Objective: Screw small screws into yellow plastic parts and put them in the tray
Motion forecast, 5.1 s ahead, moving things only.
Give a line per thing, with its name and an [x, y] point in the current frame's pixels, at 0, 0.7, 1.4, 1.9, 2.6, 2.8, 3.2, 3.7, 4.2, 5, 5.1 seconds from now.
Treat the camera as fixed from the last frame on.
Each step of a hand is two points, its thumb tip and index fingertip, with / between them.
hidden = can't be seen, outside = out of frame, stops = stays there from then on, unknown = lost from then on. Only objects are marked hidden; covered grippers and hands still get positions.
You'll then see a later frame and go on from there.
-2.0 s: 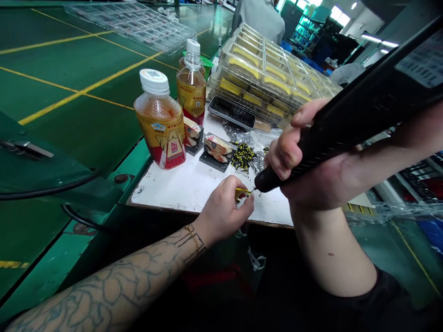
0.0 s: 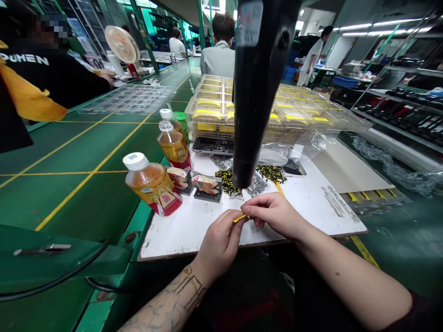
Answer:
flat yellow plastic part: [240, 219] [221, 206] [223, 216] [234, 217] [241, 224] [241, 223] [241, 224] [240, 223] [236, 220] stops
small black and yellow clip: hidden hidden hidden [243, 208] [245, 219] [245, 218] [246, 221] [245, 220] hidden hidden hidden
left hand: [242, 221]/[250, 216] [229, 205]/[228, 201] [221, 199]/[231, 209] [234, 211]/[242, 219] [240, 215]/[245, 231] [240, 215]/[243, 232] [240, 215]/[242, 232] [240, 215]/[239, 233] [232, 213]/[233, 224] [230, 212]/[232, 218] [230, 212]/[232, 216]
right hand: [243, 207]/[241, 210] [244, 196]/[244, 199] [242, 200]/[239, 198] [244, 207]/[240, 206] [249, 217]/[244, 218] [249, 220]/[244, 219] [246, 221]/[248, 224] [244, 220]/[252, 226] [238, 215]/[242, 222] stops

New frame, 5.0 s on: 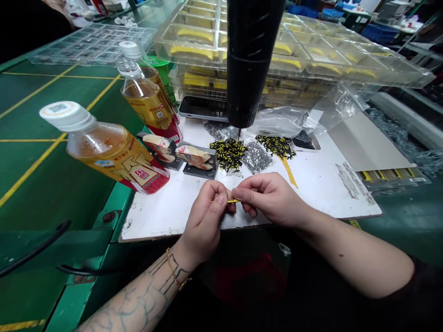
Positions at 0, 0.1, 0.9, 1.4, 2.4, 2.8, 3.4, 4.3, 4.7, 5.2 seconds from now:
black electric screwdriver: [251, 51] [251, 51] [251, 51] [271, 66] [299, 89] [285, 87] [321, 119] [344, 139] [336, 139] [324, 85]
small black and yellow clip: hidden hidden [233, 188] [233, 187] [236, 188] [236, 188] [238, 193] [235, 195] [239, 195] [239, 198]
left hand: [224, 194]/[227, 201] [224, 194]/[227, 199] [226, 187]/[226, 185] [227, 189]/[228, 187] [241, 200]/[231, 187] [241, 200]/[232, 187] [248, 206]/[235, 184] [233, 192]/[237, 186] [232, 195]/[240, 191] [242, 202]/[239, 194]
right hand: [234, 198]/[235, 206] [233, 196]/[236, 207] [244, 130]/[246, 118] unknown

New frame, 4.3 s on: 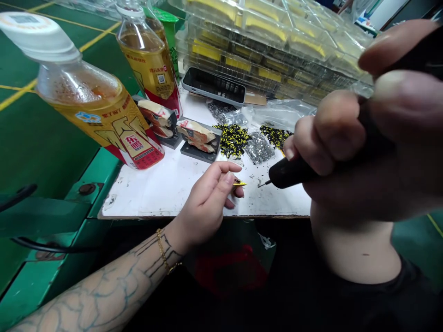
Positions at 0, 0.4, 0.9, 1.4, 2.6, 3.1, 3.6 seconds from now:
black electric screwdriver: [381, 125] [381, 119] [362, 67] outside hidden hidden [368, 124]
flat yellow plastic part: [237, 184] [241, 185] [232, 187] [233, 188] [233, 187] [240, 192] [241, 194]
small black and yellow clip: [238, 180] [242, 181] [242, 184] [241, 182] [243, 184] [250, 189] [250, 190]
left hand: [238, 176]/[240, 172] [236, 179]/[243, 177] [246, 188]/[242, 179] [248, 192]/[239, 176] [248, 189]/[242, 181] [253, 196]/[250, 188] [251, 196]/[251, 188]

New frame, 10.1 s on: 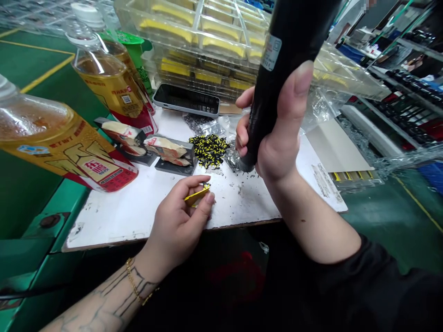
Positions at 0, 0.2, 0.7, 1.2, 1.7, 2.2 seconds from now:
black electric screwdriver: [287, 60] [336, 54] [425, 60] [423, 75] [356, 89] [348, 95]
flat yellow plastic part: [197, 196] [199, 194] [205, 193] [265, 178] [229, 197] [226, 191]
small black and yellow clip: [206, 186] [209, 185] [212, 182] [270, 170] [235, 187] [236, 185]
left hand: [214, 195]/[209, 181] [218, 194]/[209, 177] [227, 187]/[208, 173] [283, 176]/[262, 160] [249, 191]/[229, 178] [243, 193]/[234, 178]
right hand: [307, 58]/[239, 106] [366, 56]/[269, 103] outside/[338, 98] outside/[360, 109] [385, 87]/[315, 109] [373, 94]/[306, 106]

